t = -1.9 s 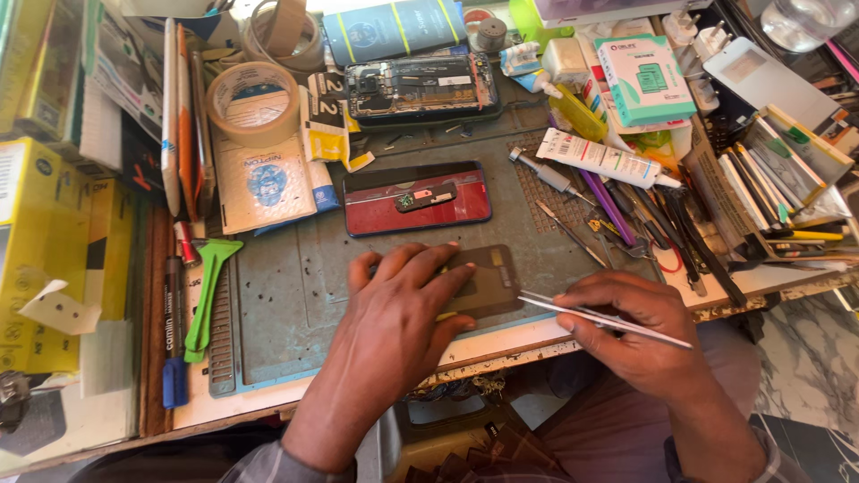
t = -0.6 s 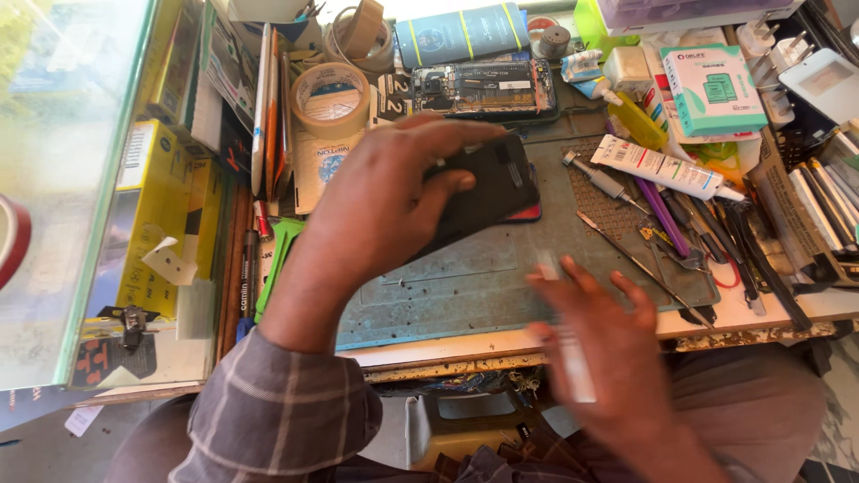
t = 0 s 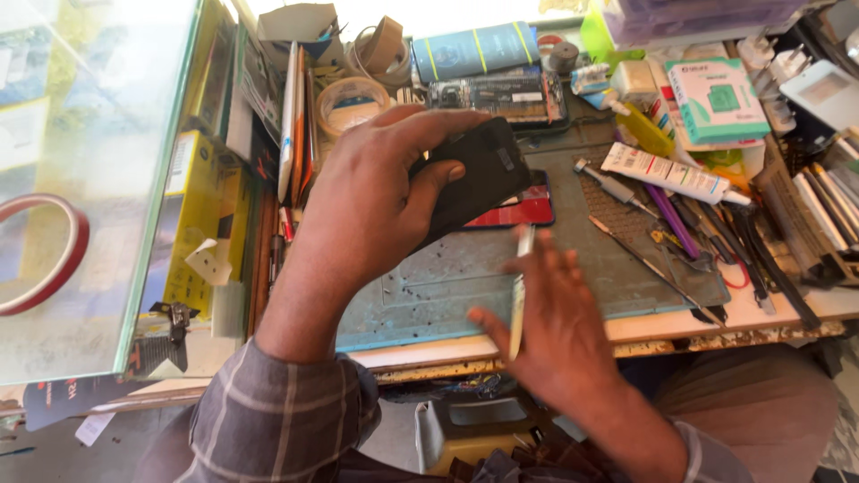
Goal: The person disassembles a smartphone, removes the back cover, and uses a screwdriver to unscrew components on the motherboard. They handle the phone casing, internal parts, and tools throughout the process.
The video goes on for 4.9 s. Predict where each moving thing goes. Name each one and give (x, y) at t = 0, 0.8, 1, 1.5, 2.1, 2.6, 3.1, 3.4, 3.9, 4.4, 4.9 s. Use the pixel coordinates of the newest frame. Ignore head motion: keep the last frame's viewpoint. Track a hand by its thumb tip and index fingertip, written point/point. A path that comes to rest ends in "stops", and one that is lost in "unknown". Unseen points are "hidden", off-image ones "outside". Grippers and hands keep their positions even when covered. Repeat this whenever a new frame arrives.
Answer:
dark phone back cover: (456, 181) (457, 181) (457, 190) (452, 210) (495, 280) (489, 283) (480, 287) stops
metal tweezers: (519, 293) (392, 336) (369, 335) (417, 355) (665, 301) (641, 248) (587, 301) (576, 305) (555, 307) (560, 308) (567, 307)
left hand: (455, 167)/(478, 115) (455, 175)/(479, 119) (458, 181)/(483, 125) (465, 194)/(487, 141) (525, 267)/(545, 241) (504, 306)/(510, 257) (498, 364)/(496, 291) (496, 360)/(501, 295) (495, 358)/(501, 295) (494, 362)/(502, 299) (540, 328)/(530, 298)
right hand: (473, 309)/(524, 233) (357, 353)/(376, 271) (359, 357)/(347, 286) (388, 364)/(388, 331) (623, 296)/(618, 265) (641, 278)/(638, 216) (596, 307)/(578, 290) (592, 311)/(576, 296) (587, 315)/(561, 300) (583, 315)/(567, 300) (585, 315)/(570, 299)

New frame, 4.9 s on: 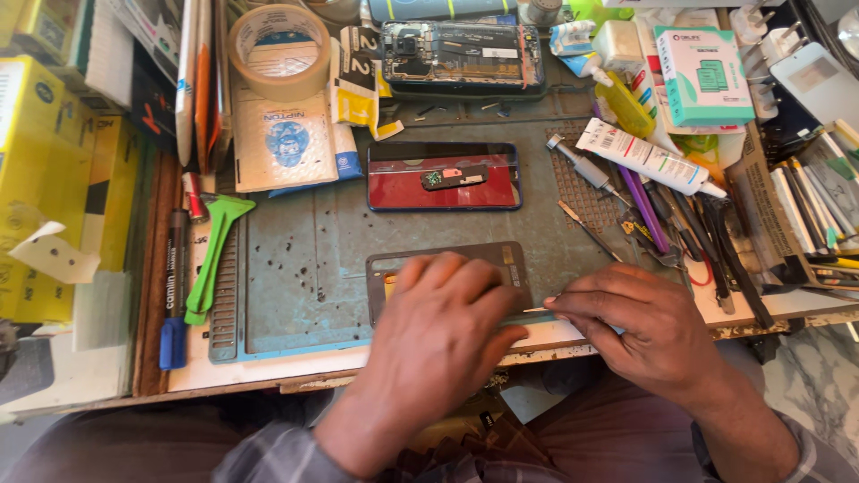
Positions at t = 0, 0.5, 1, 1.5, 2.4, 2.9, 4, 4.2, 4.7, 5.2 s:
metal tweezers: (550, 310) (567, 314) (569, 316) (562, 315) (559, 312) (538, 311) (549, 309) (553, 308) (538, 314) (524, 313)
left hand: (522, 338)/(511, 303) (535, 314)/(512, 307) (520, 285)/(504, 281) (519, 269)/(506, 265) (481, 310)/(467, 294) (478, 312)/(463, 303) (522, 317)/(506, 308) (515, 309)/(500, 305) (497, 288)/(492, 284) (492, 283)/(481, 278)
right hand: (569, 320)/(555, 302) (573, 319)/(565, 300) (571, 328)/(563, 304) (571, 325)/(560, 306) (569, 319)/(559, 300) (575, 320)/(551, 305) (561, 318)/(554, 301) (563, 316)/(561, 299) (556, 325)/(550, 307) (557, 326)/(536, 310)

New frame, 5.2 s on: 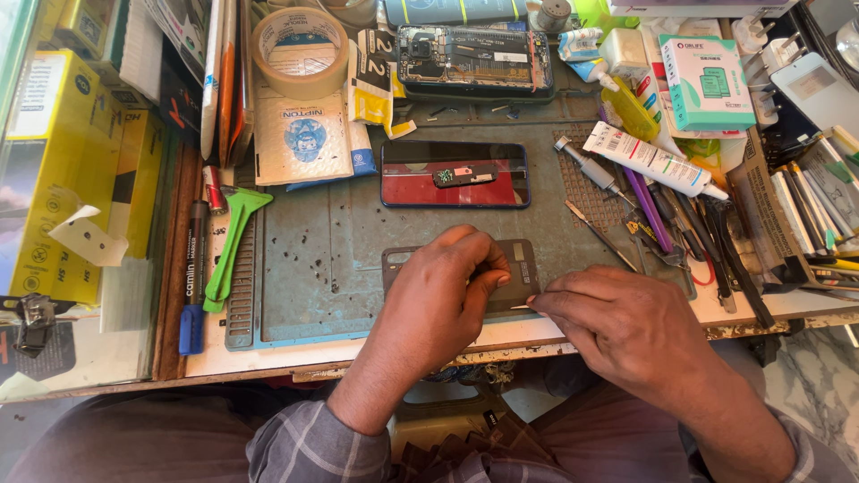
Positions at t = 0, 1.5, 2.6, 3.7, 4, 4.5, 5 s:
metal tweezers: (530, 307) (554, 301) (530, 290) (472, 306) stops
left hand: (500, 277)/(489, 272) (496, 285)/(494, 278) (373, 222)/(370, 237) (353, 307)/(369, 295) (359, 304)/(368, 290) (446, 319)/(441, 300) (374, 296)/(363, 290)
right hand: (562, 320)/(542, 304) (557, 309)/(552, 293) (526, 300)/(522, 281) (508, 312)/(481, 304) (494, 309)/(480, 298) (499, 315)/(485, 302) (501, 316)/(485, 303)

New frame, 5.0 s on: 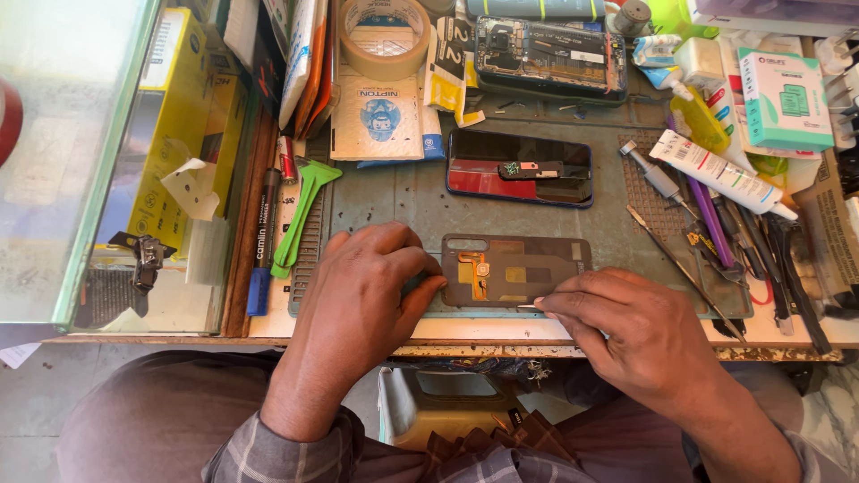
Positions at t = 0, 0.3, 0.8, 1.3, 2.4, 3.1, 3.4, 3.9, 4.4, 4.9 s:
dark phone back cover: (517, 272) (516, 272) (517, 272) (516, 272) (538, 274) (545, 267) (559, 261) (562, 256) stops
metal tweezers: (536, 306) (530, 306) (534, 303) (510, 307) (517, 300) (522, 294) (545, 289) (535, 313) (530, 314) (527, 310)
left hand: (438, 283)/(427, 276) (440, 285)/(425, 280) (439, 284)/(429, 279) (479, 308)/(449, 303) (420, 300)/(458, 280) (438, 274)/(473, 243) (480, 287)/(487, 250) (499, 286)/(492, 241) stops
right hand: (560, 318)/(546, 303) (563, 322)/(540, 303) (552, 311)/(540, 296) (521, 319)/(507, 293) (540, 315)/(525, 300) (548, 312)/(530, 292) (563, 309)/(552, 285) (561, 340)/(549, 314) (556, 347)/(541, 319) (546, 340)/(535, 312)

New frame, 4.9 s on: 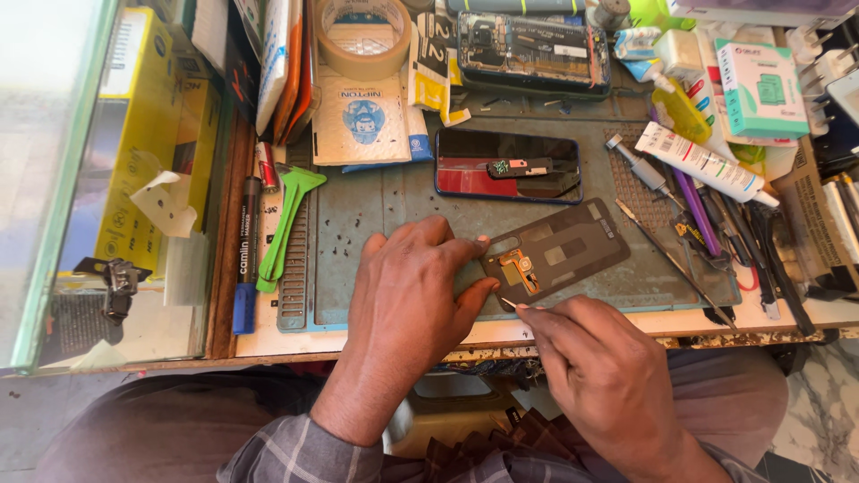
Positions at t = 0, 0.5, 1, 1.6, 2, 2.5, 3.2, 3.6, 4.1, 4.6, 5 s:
metal tweezers: (517, 307) (540, 317) (544, 324) (544, 320) (546, 312) (521, 305) (519, 303) (512, 296) (553, 315) (522, 300) (515, 296)
left hand: (490, 286)/(483, 243) (492, 298)/(498, 289) (490, 304)/(509, 293) (485, 267)/(481, 257) (431, 250)/(414, 252) (445, 272)/(483, 246) (452, 275)/(486, 240) stops
right hand: (537, 337)/(525, 309) (536, 326)/(534, 301) (543, 335)/(543, 313) (543, 331)/(535, 297) (554, 330)/(537, 292) (548, 332)/(536, 301) (542, 339)/(528, 300) (531, 335)/(516, 298) (549, 325)/(542, 292) (540, 331)/(530, 299) (538, 324)/(524, 297)

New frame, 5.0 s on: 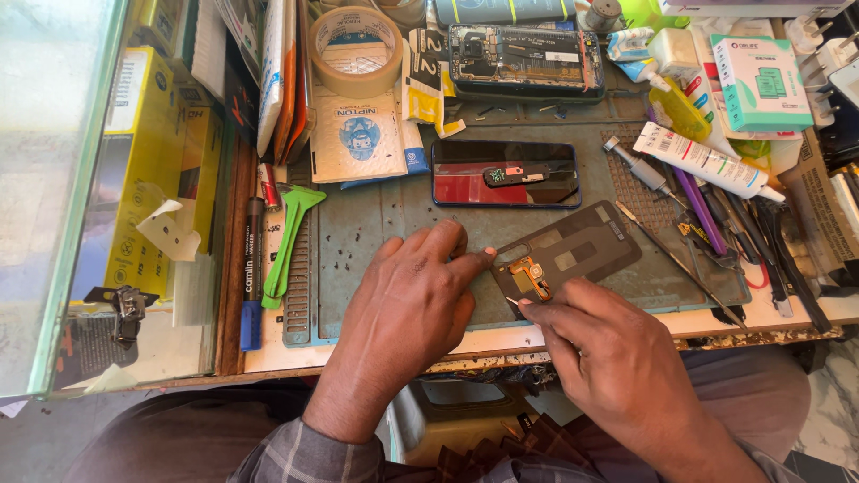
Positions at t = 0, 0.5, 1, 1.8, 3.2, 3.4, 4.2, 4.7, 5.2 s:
metal tweezers: (521, 305) (553, 320) (546, 317) (547, 320) (543, 311) (549, 314) (514, 295) stops
left hand: (461, 290)/(489, 254) (460, 290)/(486, 255) (503, 311)/(504, 269) (492, 281)/(488, 277) (462, 270)/(465, 272) (452, 259)/(431, 256) (458, 282)/(486, 258) (459, 282)/(485, 258) (468, 278)/(486, 250)
right hand: (545, 332)/(530, 305) (550, 328)/(539, 297) (546, 324)/(537, 299) (549, 330)/(539, 305) (547, 321)/(537, 300) (545, 321)/(537, 297) (530, 319)/(523, 296) stops

